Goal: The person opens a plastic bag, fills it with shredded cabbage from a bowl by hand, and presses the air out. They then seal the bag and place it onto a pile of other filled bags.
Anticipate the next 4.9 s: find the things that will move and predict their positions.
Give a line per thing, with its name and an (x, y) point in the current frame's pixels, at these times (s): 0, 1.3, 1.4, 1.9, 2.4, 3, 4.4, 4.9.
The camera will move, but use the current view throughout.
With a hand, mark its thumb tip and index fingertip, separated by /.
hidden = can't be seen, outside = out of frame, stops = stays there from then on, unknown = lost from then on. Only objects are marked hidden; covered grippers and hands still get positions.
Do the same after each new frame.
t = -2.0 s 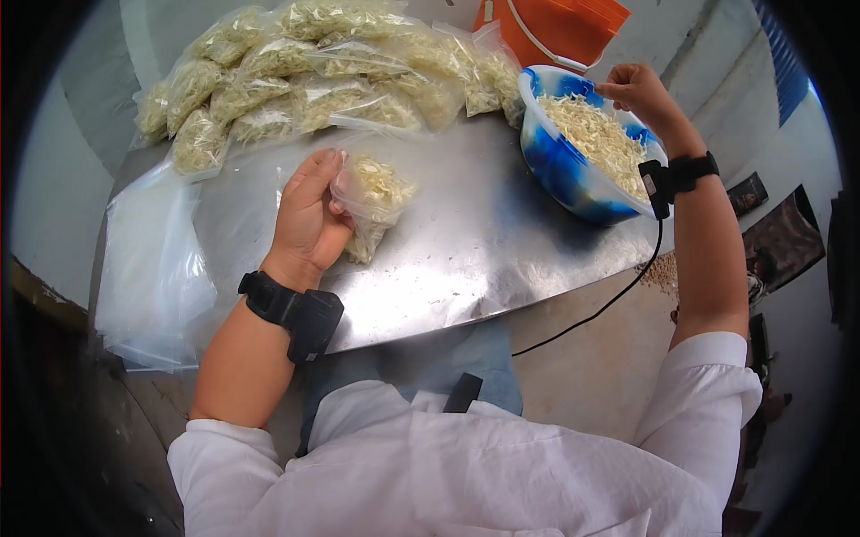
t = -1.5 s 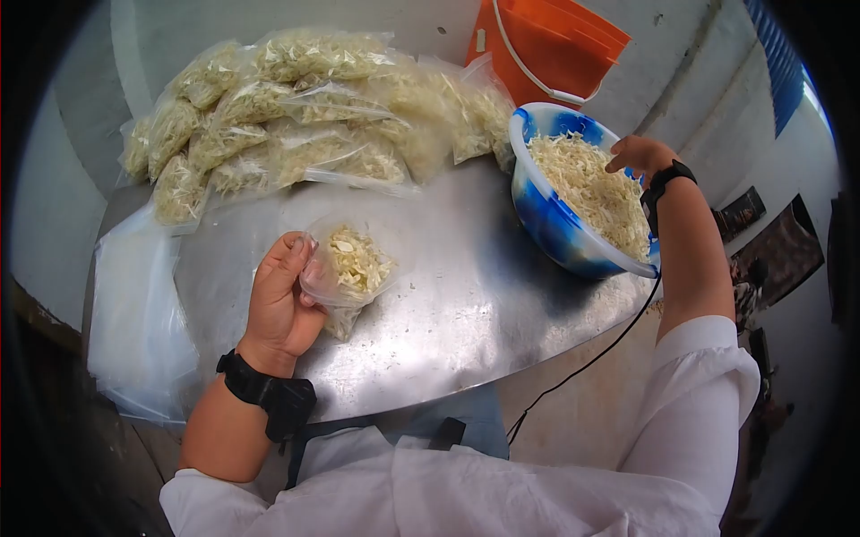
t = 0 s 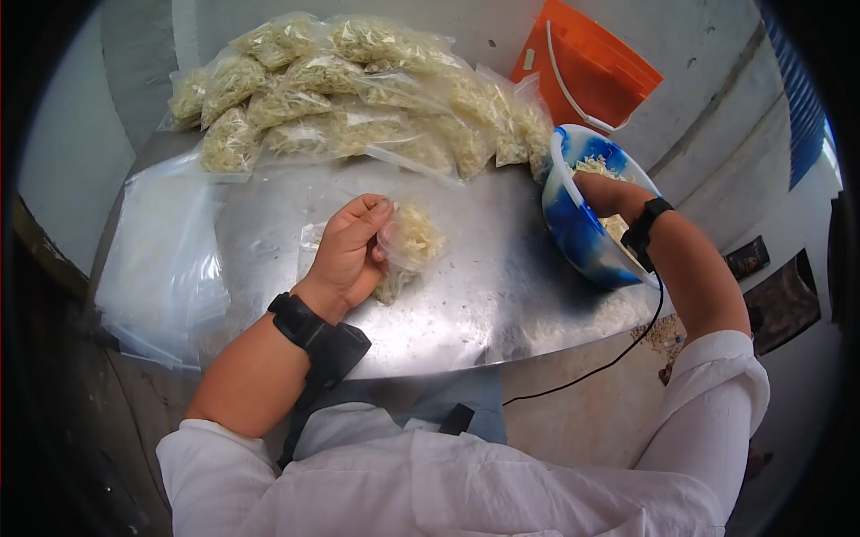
clear zip bag of shredded cabbage: (407, 246) (413, 251) (413, 251) (436, 276) (426, 280) (415, 299) (426, 267) (424, 262)
handful of shredded cabbage: hidden (610, 214) (626, 189) (652, 181) (541, 195) hidden hidden hidden
right hand: (569, 209)/(562, 203) (614, 225)/(601, 204) (626, 205)/(617, 183) (646, 193)/(646, 175) (531, 200)/(527, 168) (422, 269)/(409, 248) (479, 228)/(463, 226) (479, 202)/(478, 195)

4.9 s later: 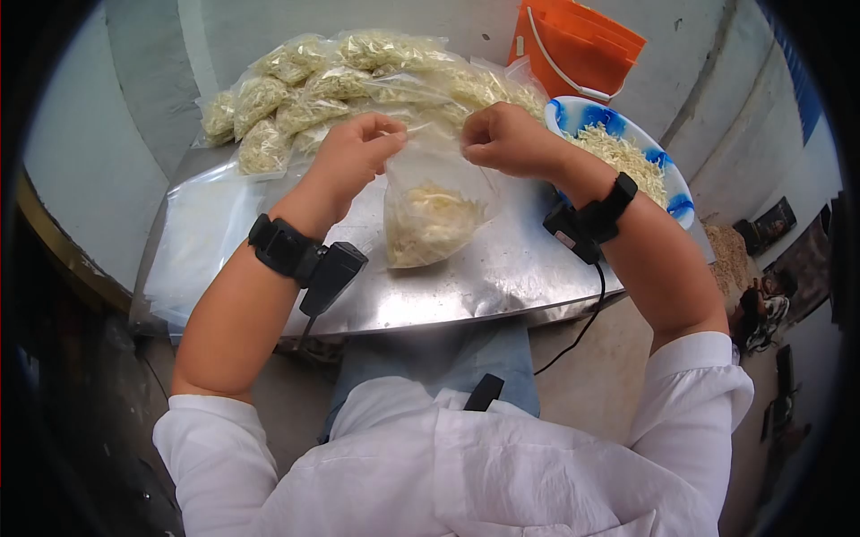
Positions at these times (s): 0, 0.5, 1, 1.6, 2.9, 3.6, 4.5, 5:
clear zip bag of shredded cabbage: (433, 208) (430, 213) (439, 201) (432, 206) (449, 206) (457, 220) stops
left hand: (407, 140)/(405, 147) (380, 223)/(372, 220) (361, 135)/(355, 130) (353, 145)/(358, 141) (368, 163)/(374, 151) (478, 153)/(476, 131) (459, 159)/(448, 154) (461, 164)/(455, 149)
right hand: (471, 156)/(471, 153) (498, 141)/(500, 141) (525, 121)/(527, 128) (504, 153)/(493, 145) (521, 145)/(516, 146) (503, 157)/(504, 161) stops

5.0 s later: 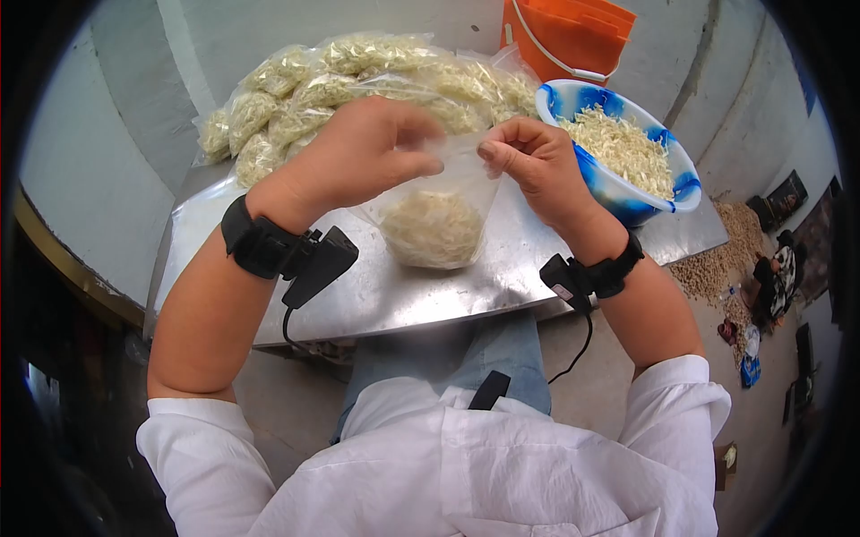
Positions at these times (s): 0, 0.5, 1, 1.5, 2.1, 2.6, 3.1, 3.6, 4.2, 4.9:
left hand: (432, 161)/(425, 146) (429, 164)/(430, 157) (423, 167)/(420, 159) (441, 136)/(425, 153) (454, 168)/(451, 160) (458, 172)/(452, 170) (441, 176)/(436, 170) (454, 171)/(444, 168) (457, 169)/(447, 168) (470, 168)/(463, 163)
right hand: (482, 150)/(483, 153) (483, 153)/(483, 157) (480, 156)/(480, 158) (478, 160)/(478, 163) (479, 158)/(478, 161) (477, 166)/(477, 164) (485, 160)/(483, 161) (482, 167)/(482, 167) (478, 167)/(477, 167) (491, 172)/(487, 164)

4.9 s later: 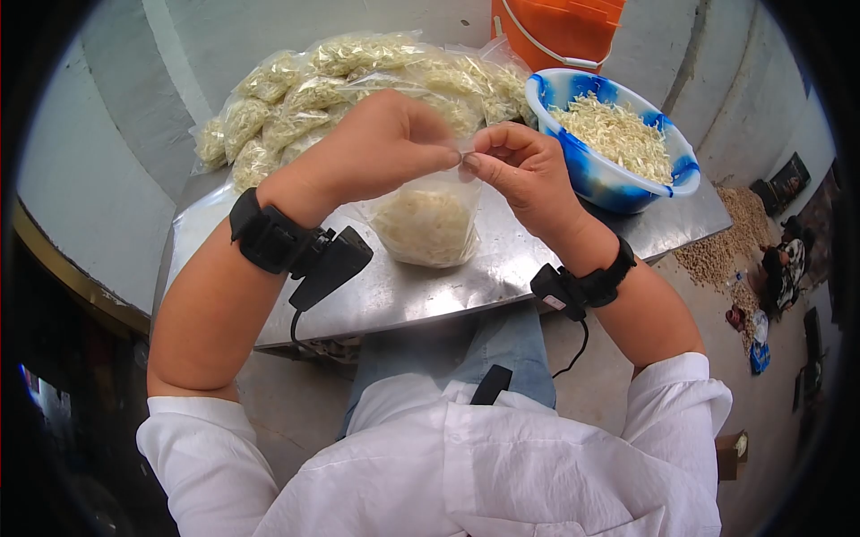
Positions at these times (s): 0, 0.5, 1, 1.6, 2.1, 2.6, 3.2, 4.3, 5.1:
clear zip bag of shredded cabbage: (425, 216) (422, 217) (422, 216) (422, 213) (421, 214) (427, 213) (428, 211) (456, 204) (389, 202)
left hand: (450, 160)/(443, 156) (441, 158)/(435, 150) (433, 162)/(426, 160) (421, 163)/(411, 162) (421, 166)/(411, 159) (407, 160)/(397, 158) (376, 169)/(359, 169) (294, 140)/(296, 145) (340, 129)/(352, 131)
right hand: (471, 163)/(467, 155) (468, 160)/(460, 155) (469, 157)/(461, 154) (475, 155)/(470, 151) (457, 159)/(453, 159) (470, 156)/(467, 161) (481, 158)/(479, 162) (522, 131)/(516, 133) (490, 130)/(484, 112)

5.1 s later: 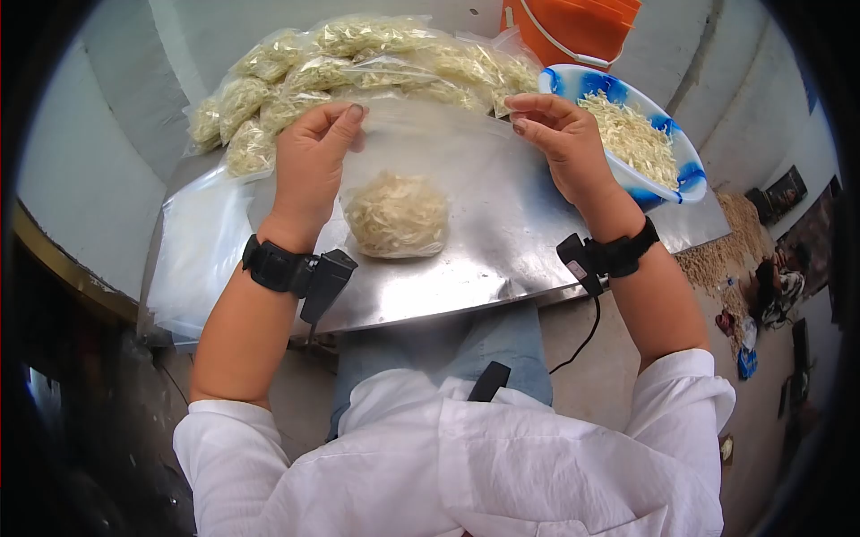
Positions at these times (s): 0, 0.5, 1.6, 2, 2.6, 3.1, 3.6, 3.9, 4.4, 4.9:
clear zip bag of shredded cabbage: (403, 192) (390, 192) (391, 200) (395, 201) (379, 196) (379, 201) (339, 151) (401, 149) (493, 141) (480, 118)
left hand: (354, 110)/(366, 114) (333, 142)/(343, 137) (318, 135)/(320, 143) (325, 136)/(326, 145) (301, 115)/(307, 126) (347, 210)/(332, 159) (343, 189)/(343, 160) (424, 219)/(424, 180) (355, 255)/(354, 223) (343, 278)/(345, 249)
right hand: (514, 122)/(508, 104) (648, 105)/(639, 83) (391, 131)/(395, 128) (471, 126)/(474, 123) (541, 143)/(549, 144) (476, 220)/(474, 194) (430, 196)/(433, 155) (444, 170)/(432, 149) (506, 110)/(510, 82) (484, 53)/(483, 55)

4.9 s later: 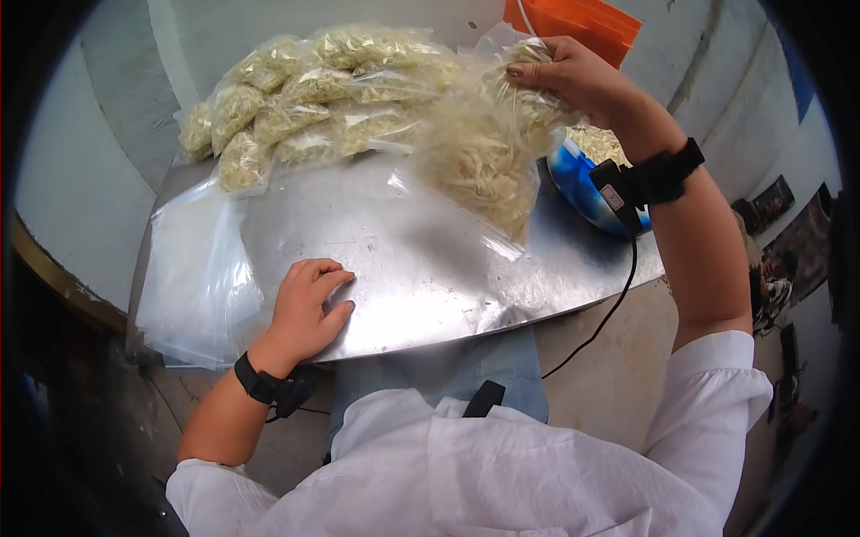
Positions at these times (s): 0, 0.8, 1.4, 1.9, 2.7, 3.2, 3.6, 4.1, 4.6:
clear zip bag of shredded cabbage: (490, 145) (465, 63) (473, 62) stops
empty clear zip bag: hidden hidden hidden hidden (140, 195) (379, 233) (447, 239) (429, 249) (350, 280)
left hand: (344, 307)/(347, 277) (345, 304)/(347, 280) (305, 309)/(301, 302) (183, 286)/(176, 270) (118, 232)/(122, 231) (321, 213)/(327, 215) (405, 224)/(411, 225) (392, 296)/(365, 259) (351, 349)/(333, 305)
right hand: (503, 80)/(499, 80) (496, 60)/(501, 67) (530, 220)/(518, 202) (581, 260)/(580, 241) (582, 253)/(581, 239) (568, 267)/(567, 250) (456, 332)/(462, 292) (392, 317)/(378, 272) (366, 270)/(350, 281)

